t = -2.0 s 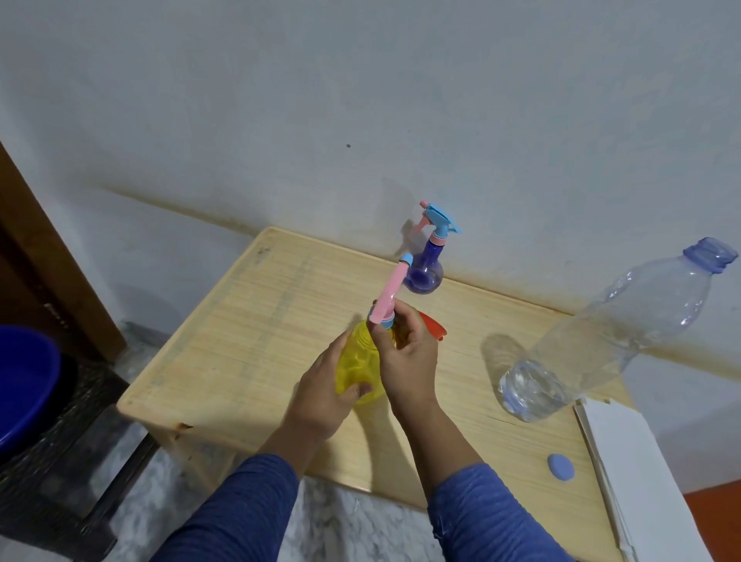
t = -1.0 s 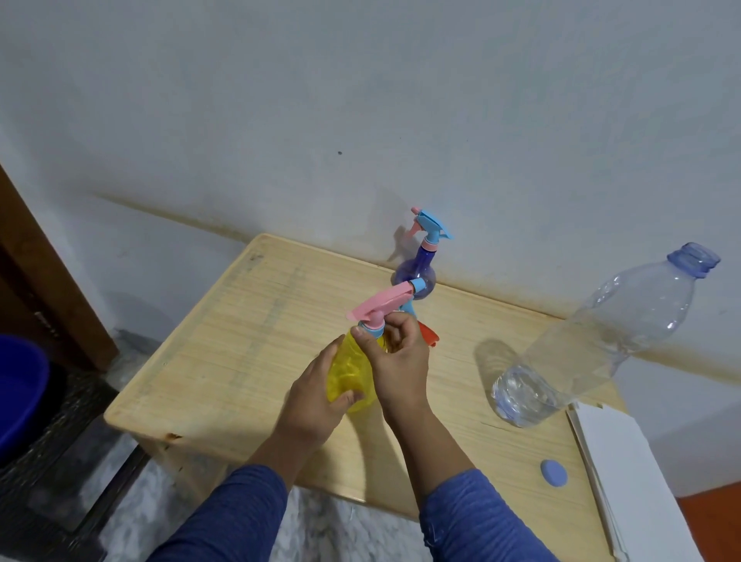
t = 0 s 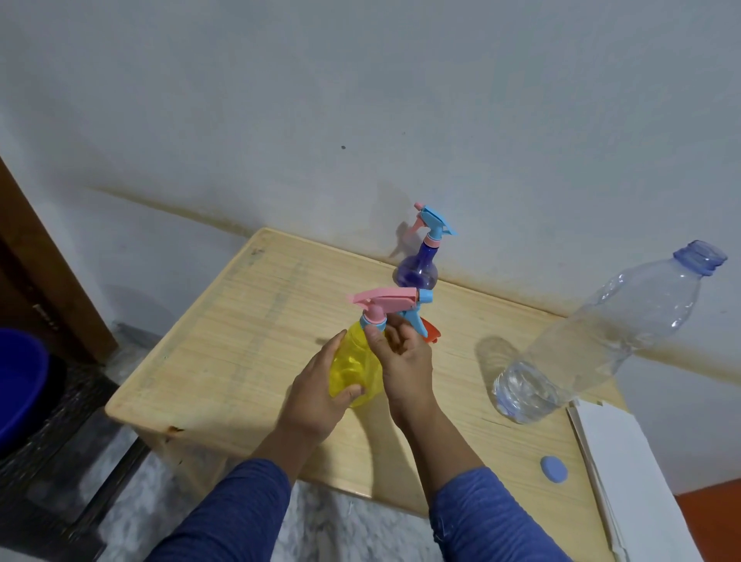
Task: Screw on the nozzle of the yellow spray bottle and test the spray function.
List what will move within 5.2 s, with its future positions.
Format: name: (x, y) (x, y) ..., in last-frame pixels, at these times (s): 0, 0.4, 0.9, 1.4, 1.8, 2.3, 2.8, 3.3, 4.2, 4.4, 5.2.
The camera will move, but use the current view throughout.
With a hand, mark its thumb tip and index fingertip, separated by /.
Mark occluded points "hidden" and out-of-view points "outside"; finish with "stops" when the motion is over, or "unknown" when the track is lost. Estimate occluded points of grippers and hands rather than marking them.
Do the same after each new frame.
yellow spray bottle: (355, 366) (355, 368) (357, 367) (355, 366) (352, 369) (356, 371) (374, 367) (417, 375) (436, 407) (438, 412) (381, 344)
pink spray nozzle with blue trigger: (388, 300) (386, 301) (387, 301) (385, 305) (385, 308) (387, 311) (375, 286) (407, 232) (383, 307) (384, 314) (390, 247)
left hand: (361, 388)/(344, 329) (361, 387)/(344, 328) (366, 387)/(342, 329) (364, 385)/(340, 328) (359, 388)/(340, 327) (360, 387)/(346, 326) (395, 389)/(367, 330) (402, 403)/(417, 362) (318, 394)/(269, 358) (329, 394)/(271, 358) (370, 347)/(337, 322)
right hand: (363, 325)/(367, 314) (356, 330)/(368, 312) (365, 331)/(369, 310) (360, 335)/(369, 308) (358, 333)/(365, 316) (365, 344)/(363, 329) (362, 320)/(375, 299) (374, 273)/(348, 260) (366, 321)/(361, 325) (371, 330)/(364, 333) (367, 241)/(354, 241)

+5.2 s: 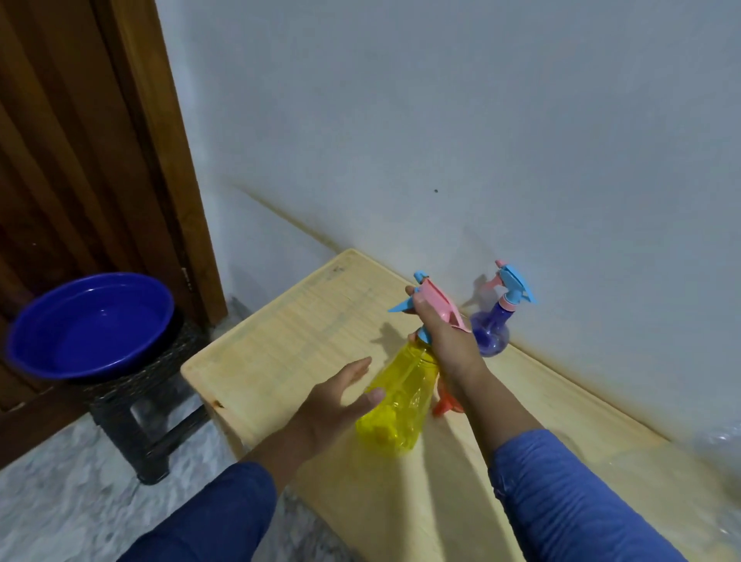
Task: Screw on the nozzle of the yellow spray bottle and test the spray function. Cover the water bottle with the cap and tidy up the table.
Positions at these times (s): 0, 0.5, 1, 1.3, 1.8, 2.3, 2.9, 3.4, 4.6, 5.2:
yellow spray bottle: (401, 397) (405, 289) (417, 275) stops
pink spray nozzle with blue trigger: (439, 302) (437, 206) (435, 224) stops
left hand: (388, 396)/(375, 358) (416, 314)/(407, 270) (418, 305)/(410, 266) (418, 304)/(409, 265) (422, 302)/(410, 262) (407, 297)/(393, 270) (437, 380)/(426, 348) (660, 558)/(599, 417) outside/(707, 409) (739, 527)/(707, 408)
right hand: (417, 290)/(407, 286) (395, 260)/(414, 252) (404, 262)/(430, 250) (407, 260)/(431, 249) (408, 261)/(432, 250) (440, 289)/(461, 278) (480, 389)/(493, 387) outside outside outside

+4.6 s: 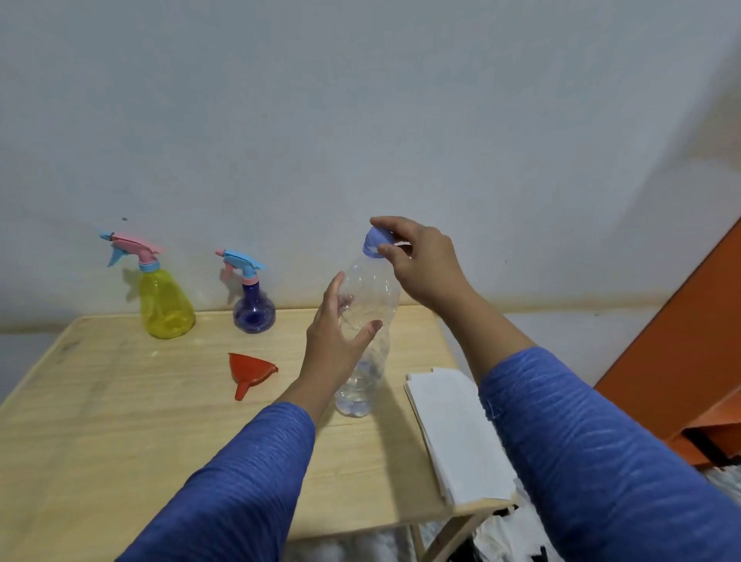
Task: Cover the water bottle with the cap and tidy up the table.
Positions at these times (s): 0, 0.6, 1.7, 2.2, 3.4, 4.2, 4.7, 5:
clear plastic water bottle: (367, 324) (366, 325) (367, 321) (364, 308) (372, 247) (367, 251) stops
blue bottle cap: (379, 241) (377, 243) (377, 243) (366, 230) (379, 184) stops
red funnel: (249, 372) (249, 372) (249, 372) (253, 366) (315, 315) stops
left hand: (381, 319)/(342, 270) (381, 320)/(342, 270) (318, 369)/(271, 328) (264, 364)/(240, 344) (328, 314)/(307, 300) (315, 335)/(297, 331) (384, 368)/(376, 355) (427, 409)/(433, 392)
right hand: (384, 243)/(371, 219) (369, 243)/(368, 229) (340, 338)/(398, 286) (329, 348)/(374, 311) (350, 277)/(377, 248) (369, 337)/(381, 334) (430, 378)/(440, 375) (432, 424)/(448, 420)

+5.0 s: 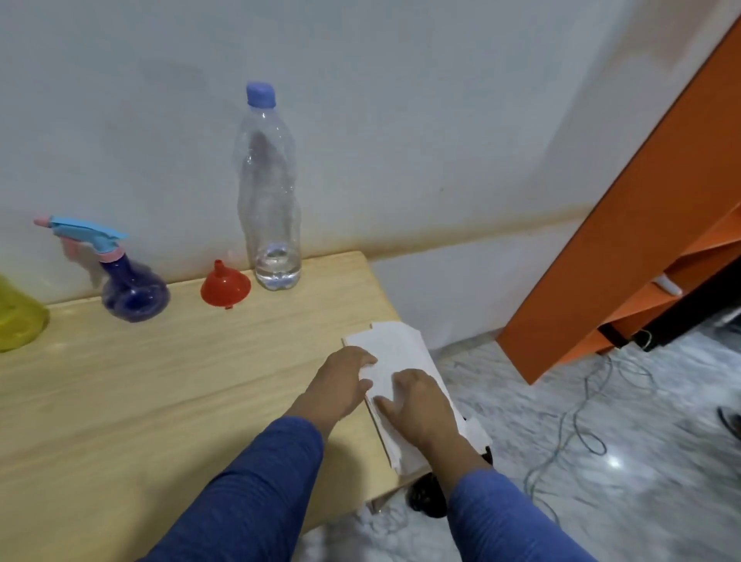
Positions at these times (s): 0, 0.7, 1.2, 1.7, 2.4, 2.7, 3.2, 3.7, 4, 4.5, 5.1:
white paper towel: (399, 371) (399, 371) (387, 379) (229, 288) (235, 335) (200, 337) outside outside outside (214, 408) (137, 490)
left hand: (369, 376)/(374, 355) (360, 362)/(365, 362) (342, 322)/(349, 325) (191, 276)/(205, 272) (222, 345)/(220, 320) (189, 348)/(181, 317) outside outside outside (215, 423)/(207, 385) (127, 511)/(118, 462)
right hand: (376, 392)/(394, 381) (393, 396)/(386, 390) (391, 342)/(383, 334) (264, 282)/(252, 277) (237, 341)/(258, 312) (204, 346)/(221, 315) outside/(18, 368) outside outside (222, 426)/(235, 386) (131, 514)/(163, 456)

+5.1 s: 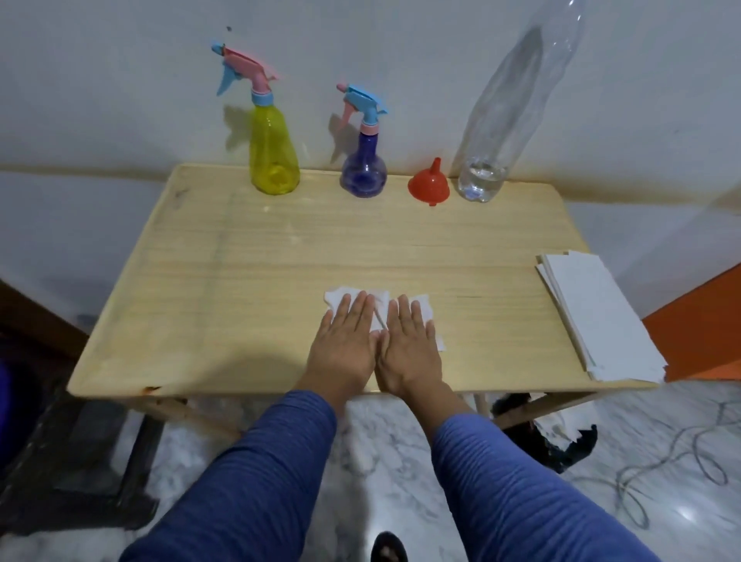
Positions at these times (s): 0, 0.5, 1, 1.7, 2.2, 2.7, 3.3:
white paper towel: (382, 314) (232, 358) (298, 368) (571, 356) outside (691, 407) (611, 405)
left hand: (375, 326)/(367, 291) (225, 373)/(216, 334) (299, 392)/(294, 349) (558, 346)/(545, 344) outside (669, 395)/(670, 401) (601, 407)/(589, 392)
right hand: (380, 327)/(396, 299) (234, 377)/(251, 338) (306, 394)/(319, 353) (599, 350)/(589, 353) outside (720, 414)/(707, 414) (625, 418)/(622, 412)

